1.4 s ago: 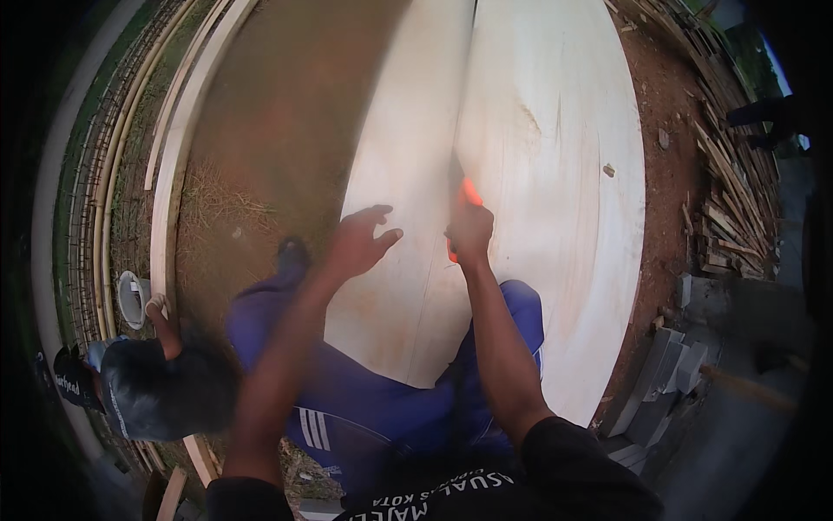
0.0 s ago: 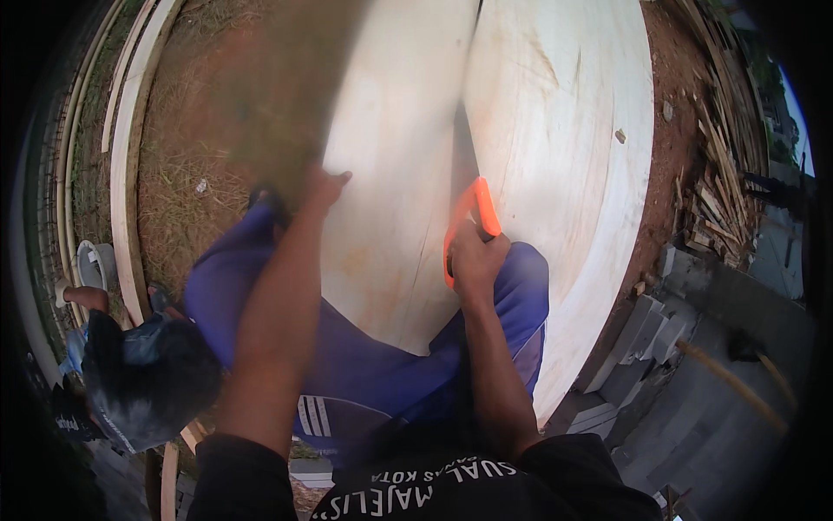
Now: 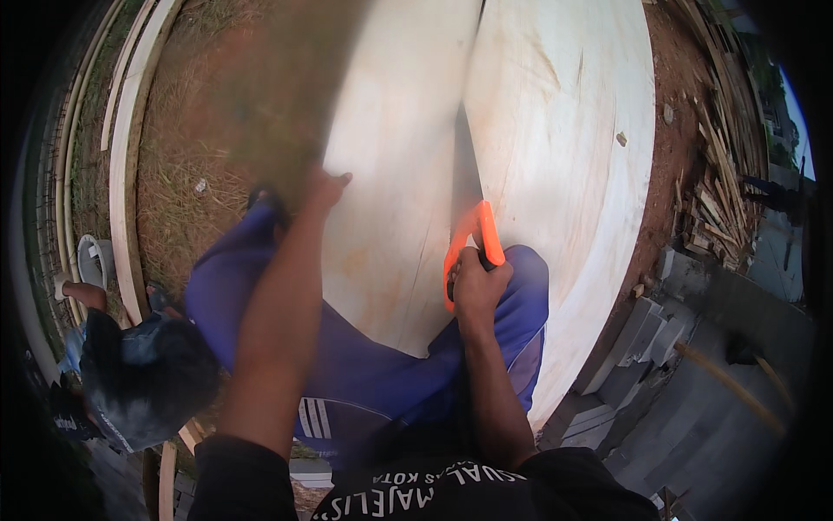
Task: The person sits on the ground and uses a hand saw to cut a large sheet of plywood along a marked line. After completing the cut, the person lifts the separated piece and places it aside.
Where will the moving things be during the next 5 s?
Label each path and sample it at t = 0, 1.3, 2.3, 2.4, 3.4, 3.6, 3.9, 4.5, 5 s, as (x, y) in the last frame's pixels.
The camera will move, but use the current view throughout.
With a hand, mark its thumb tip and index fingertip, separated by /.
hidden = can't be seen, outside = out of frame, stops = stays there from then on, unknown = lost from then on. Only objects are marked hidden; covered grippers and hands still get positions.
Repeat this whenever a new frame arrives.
hand saw with orange handle: (471, 211) (491, 124) (484, 143) (473, 185) (476, 229) (492, 126) (476, 236) (479, 169) (484, 158)
left hand: (351, 177)/(324, 173) (359, 176)/(330, 171) (364, 177)/(330, 169) (359, 176)/(322, 170) (363, 176)/(320, 170) stops
right hand: (470, 161)/(461, 156) (482, 144)/(476, 153) (473, 167)/(470, 173) (464, 221)/(458, 210) (467, 246)/(462, 239) (476, 150)/(472, 167) (467, 264)/(461, 262) (475, 189)/(469, 209) (474, 178)/(472, 202)

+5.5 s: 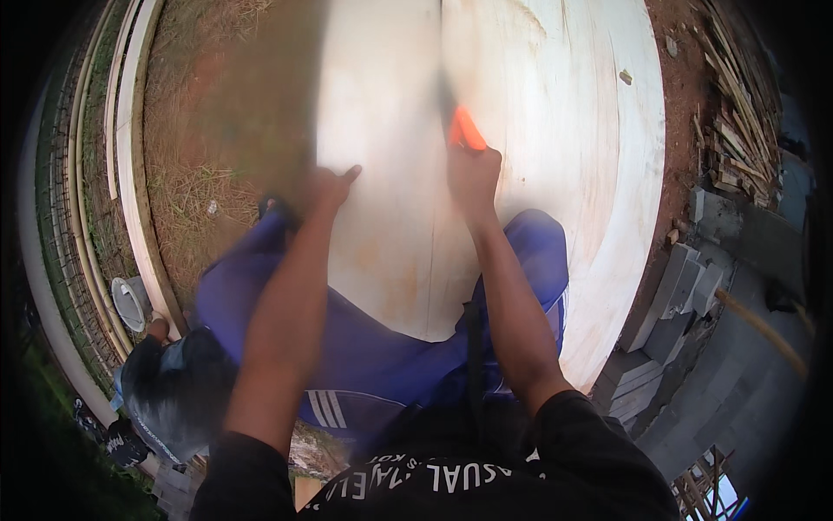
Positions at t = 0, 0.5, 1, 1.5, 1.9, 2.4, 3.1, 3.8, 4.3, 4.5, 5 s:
hand saw with orange handle: (458, 124) (465, 101) (463, 89) (457, 92) (454, 114) (464, 96) (466, 211) (455, 106) (456, 100) (453, 206) (456, 223)
right hand: (460, 161)/(458, 170) (456, 129)/(460, 152) (455, 113)/(460, 133) (455, 119)/(458, 137) (454, 154)/(459, 168) (453, 130)/(455, 146) (466, 240)/(461, 239) (448, 141)/(452, 157) (443, 130)/(449, 149) (452, 241)/(449, 235) (456, 264)/(453, 245)

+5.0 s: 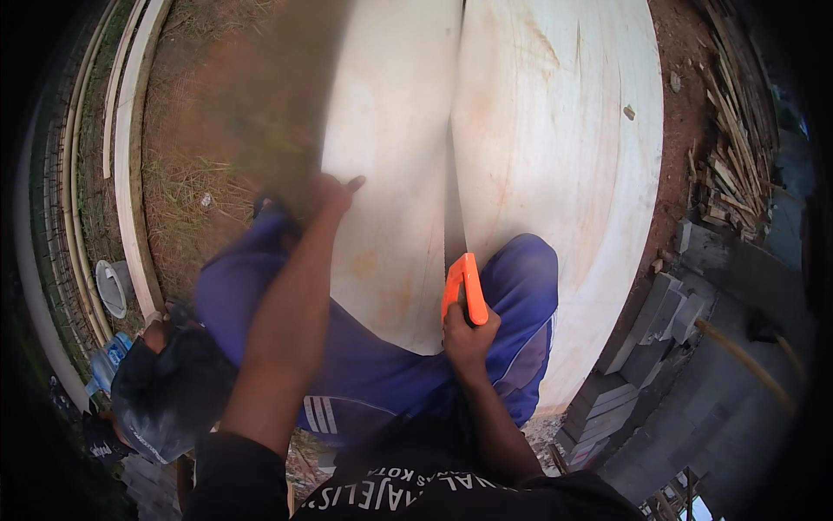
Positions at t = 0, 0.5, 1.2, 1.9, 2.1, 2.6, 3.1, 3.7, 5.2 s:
hand saw with orange handle: (459, 245) (462, 245) (470, 134) (461, 241) (468, 146) (465, 160) (456, 187) (461, 260) (461, 174)
right hand: (456, 284)/(454, 265) (455, 271)/(455, 252) (462, 162)/(462, 185) (457, 262)/(452, 263) (460, 182)/(458, 195) (460, 191)/(458, 203) (453, 214)/(454, 227) (455, 283)/(455, 265) (457, 214)/(455, 225)

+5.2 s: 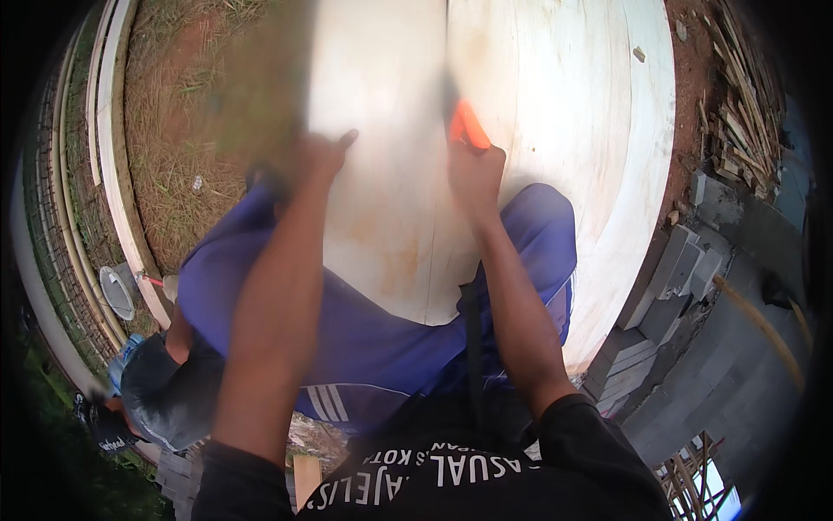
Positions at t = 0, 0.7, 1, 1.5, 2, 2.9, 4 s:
hand saw with orange handle: (459, 117) (470, 203) (465, 113) (465, 115) (455, 147) (459, 133) (467, 242)
right hand: (459, 162)/(458, 174) (471, 239)/(466, 236) (454, 139)/(455, 161) (454, 155)/(456, 170) (454, 185)/(456, 196) (456, 169)/(458, 181) (464, 274)/(460, 260)

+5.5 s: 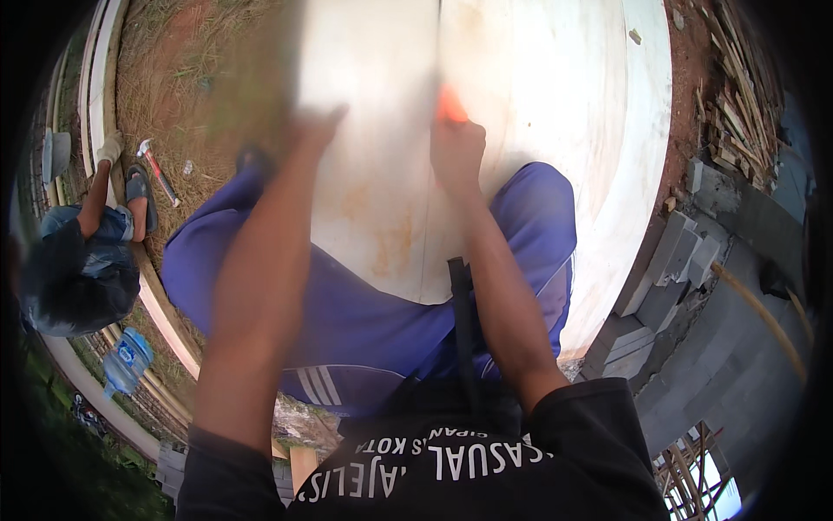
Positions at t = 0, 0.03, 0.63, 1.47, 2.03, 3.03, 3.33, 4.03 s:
hand saw with orange handle: (448, 104) (449, 101) (439, 94) (441, 136) stops
left hand: (347, 109)/(300, 115) (348, 107)/(302, 113) (338, 112)/(289, 108) (404, 212)/(389, 224) (405, 223)/(381, 224) (358, 305)/(318, 275) (333, 318)/(311, 284) (302, 324)/(297, 320)
right hand: (440, 145)/(444, 157) (439, 126)/(442, 138) (418, 111)/(430, 105) (543, 196)/(564, 180) (487, 220)/(519, 187) (495, 237)/(552, 208) (488, 244)/(521, 228) (459, 336)/(478, 319)

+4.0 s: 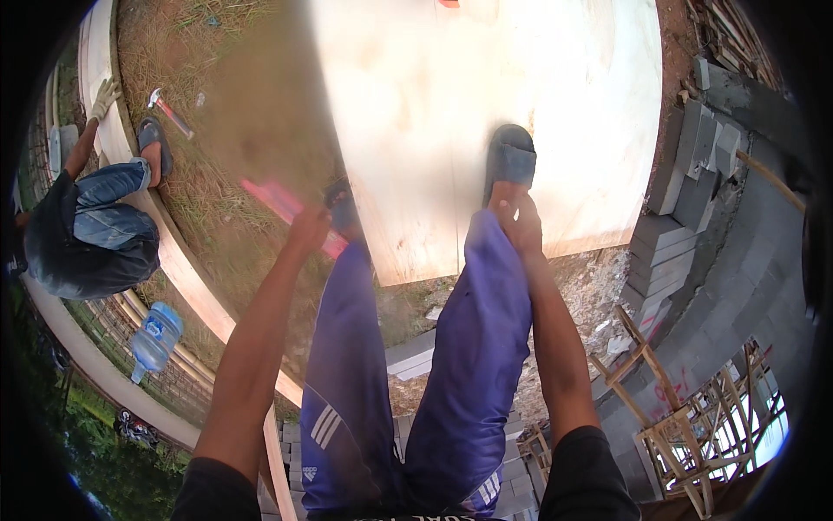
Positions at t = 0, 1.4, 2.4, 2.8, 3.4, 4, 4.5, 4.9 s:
hand saw with orange handle: (449, 3) (449, 3) outside outside (455, 13) outside outside (462, 16)
left hand: (330, 217)/(324, 217) (347, 168)/(333, 169) (385, 164)/(351, 153) (382, 130)/(351, 134) (373, 136)/(344, 139) (368, 140)/(340, 142) (373, 136)/(344, 138) (369, 142)/(338, 146)
right hand: (504, 202)/(520, 188) outside outside/(444, 2) outside/(449, 2) (467, 40)/(466, 55) outside/(467, 8) outside (462, 47)/(463, 57)

